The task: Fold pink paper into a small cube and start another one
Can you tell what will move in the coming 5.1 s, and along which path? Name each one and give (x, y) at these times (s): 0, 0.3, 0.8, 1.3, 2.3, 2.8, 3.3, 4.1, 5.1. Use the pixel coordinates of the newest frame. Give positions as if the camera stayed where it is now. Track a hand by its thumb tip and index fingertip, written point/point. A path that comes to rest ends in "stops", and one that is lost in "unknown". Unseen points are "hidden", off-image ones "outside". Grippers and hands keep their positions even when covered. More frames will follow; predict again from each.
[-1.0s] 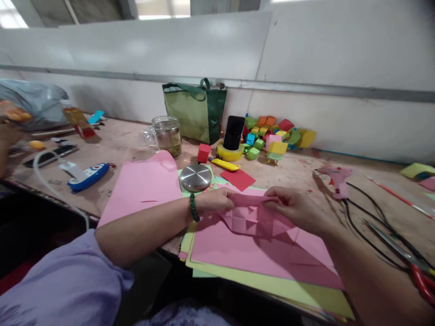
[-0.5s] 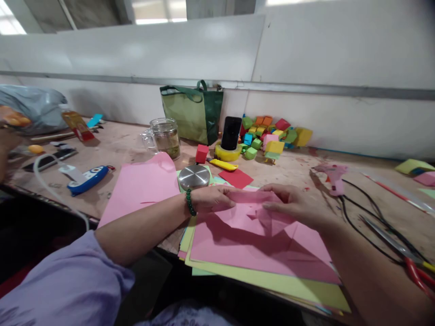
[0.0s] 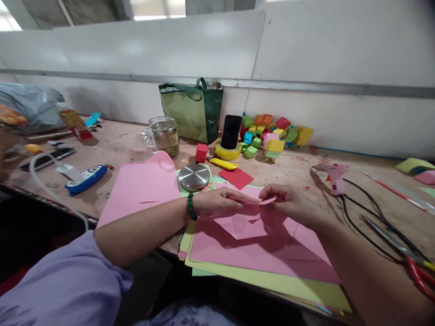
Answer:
creased pink origami paper: (250, 215) (251, 211) (256, 204) (255, 205) (250, 207) (253, 211) (255, 217) (255, 220) (246, 230)
left hand: (248, 211)/(261, 203) (249, 209)/(258, 205) (238, 209)/(247, 207) (240, 205)/(244, 203) (237, 205)/(242, 202) (244, 213)/(251, 207) (242, 213)/(249, 211) (241, 212)/(248, 210) (246, 217)/(253, 217)
right hand: (266, 206)/(262, 202) (278, 203)/(267, 200) (276, 202)/(266, 199) (271, 203)/(267, 204) (270, 207)/(264, 215) (272, 207)/(267, 214) (273, 208)/(269, 214) (272, 209)/(259, 208) (257, 208)/(243, 193)

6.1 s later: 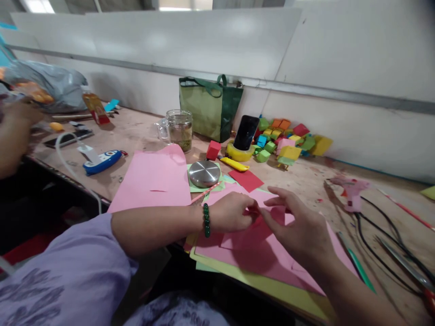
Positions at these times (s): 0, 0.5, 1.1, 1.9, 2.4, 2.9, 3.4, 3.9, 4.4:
creased pink origami paper: (253, 228) (252, 229) (249, 230) (257, 217) (253, 210) (254, 210) (255, 216) (254, 214) (257, 211)
left hand: (256, 216)/(259, 217) (257, 218)/(256, 219) (255, 213)/(258, 219) (254, 198)/(257, 203) (251, 191)/(248, 199) (254, 193)/(254, 199) (254, 197)/(257, 203) (252, 197)/(252, 206) (251, 193)/(248, 200)
right hand: (266, 207)/(268, 189) (264, 212)/(261, 190) (263, 203)/(264, 187) (261, 201)/(266, 194) (259, 199)/(267, 197) (266, 199)/(272, 180) (265, 198)/(261, 193) (267, 203)/(258, 197) (272, 195)/(264, 193)

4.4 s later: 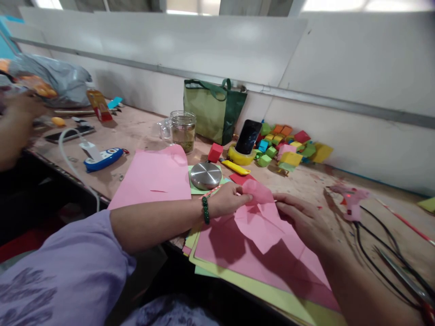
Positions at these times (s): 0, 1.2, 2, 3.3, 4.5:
creased pink origami paper: (258, 216) (264, 216) (260, 216) (256, 238) (251, 235)
left hand: (253, 197)/(249, 204) (254, 200)/(255, 207) (252, 199)/(251, 207) (251, 218)/(242, 218) (247, 216)/(259, 195)
right hand: (274, 201)/(265, 198) (264, 203)/(264, 206) (266, 207)/(264, 199) (257, 216)/(254, 218) (255, 216)/(255, 221)

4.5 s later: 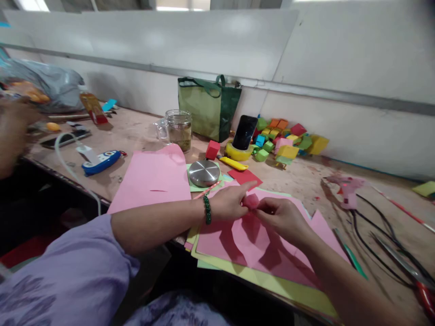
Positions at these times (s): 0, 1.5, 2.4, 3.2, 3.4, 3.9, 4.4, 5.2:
creased pink origami paper: (251, 228) (256, 219) (258, 232) (263, 219) (261, 220) (260, 218) (259, 223) (255, 212)
left hand: (246, 209)/(257, 189) (257, 201)/(256, 206) (245, 209)/(251, 204) (248, 208)/(244, 208) (250, 207)/(244, 211) (247, 206)/(242, 211) (248, 207)/(241, 211) (258, 191)/(260, 194)
right hand: (254, 209)/(254, 215) (262, 202)/(261, 204) (256, 209)/(250, 208) (260, 206)/(264, 217) (259, 207)/(260, 215) (257, 205)/(259, 215) (256, 208)/(258, 216) (276, 196)/(266, 190)

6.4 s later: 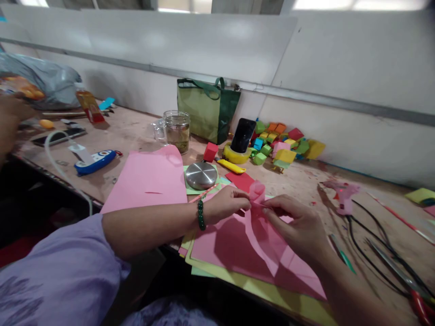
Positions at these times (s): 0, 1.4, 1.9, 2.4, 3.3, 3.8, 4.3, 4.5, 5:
creased pink origami paper: (262, 227) (262, 235) (265, 236) (264, 237) (254, 234) (257, 237) (247, 227) stops
left hand: (251, 208)/(247, 210) (253, 210)/(249, 218) (252, 211)/(249, 220) (250, 213)/(247, 221) (246, 214)/(242, 220) (246, 215)/(252, 220) (249, 208)/(248, 215) (245, 214)/(250, 217) (248, 212)/(255, 218)
right hand: (264, 209)/(260, 208) (266, 210)/(261, 209) (265, 210)/(258, 214) (264, 211)/(256, 214) (258, 212)/(260, 208) (261, 215)/(260, 220) (262, 202)/(258, 209) (256, 215)/(257, 221) (260, 212)/(256, 211)

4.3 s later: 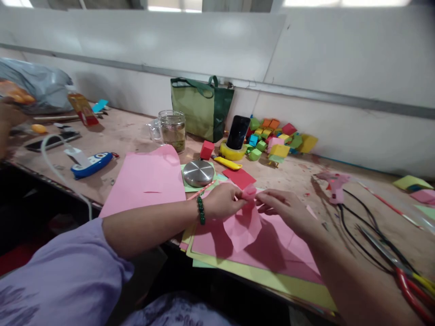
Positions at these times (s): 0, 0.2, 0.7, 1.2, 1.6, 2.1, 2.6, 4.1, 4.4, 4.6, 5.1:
creased pink origami paper: (245, 220) (248, 224) (247, 222) (244, 225) (250, 229) (252, 227) (250, 225) (260, 187) (256, 194) (257, 200) (256, 213)
left hand: (246, 202)/(245, 208) (243, 208)/(248, 210) (245, 205)/(253, 211) (242, 206)/(254, 209) (244, 211)/(248, 219) (253, 189)/(256, 187) unknown
right hand: (258, 195)/(254, 202) (253, 208)/(254, 214) (256, 205)/(253, 204) (254, 200)/(254, 208) (250, 209)/(251, 213) (260, 204)/(254, 205) (260, 202)/(254, 200) (247, 192)/(246, 200) (250, 217)/(244, 211) (268, 196)/(260, 197) (257, 203)/(248, 202)

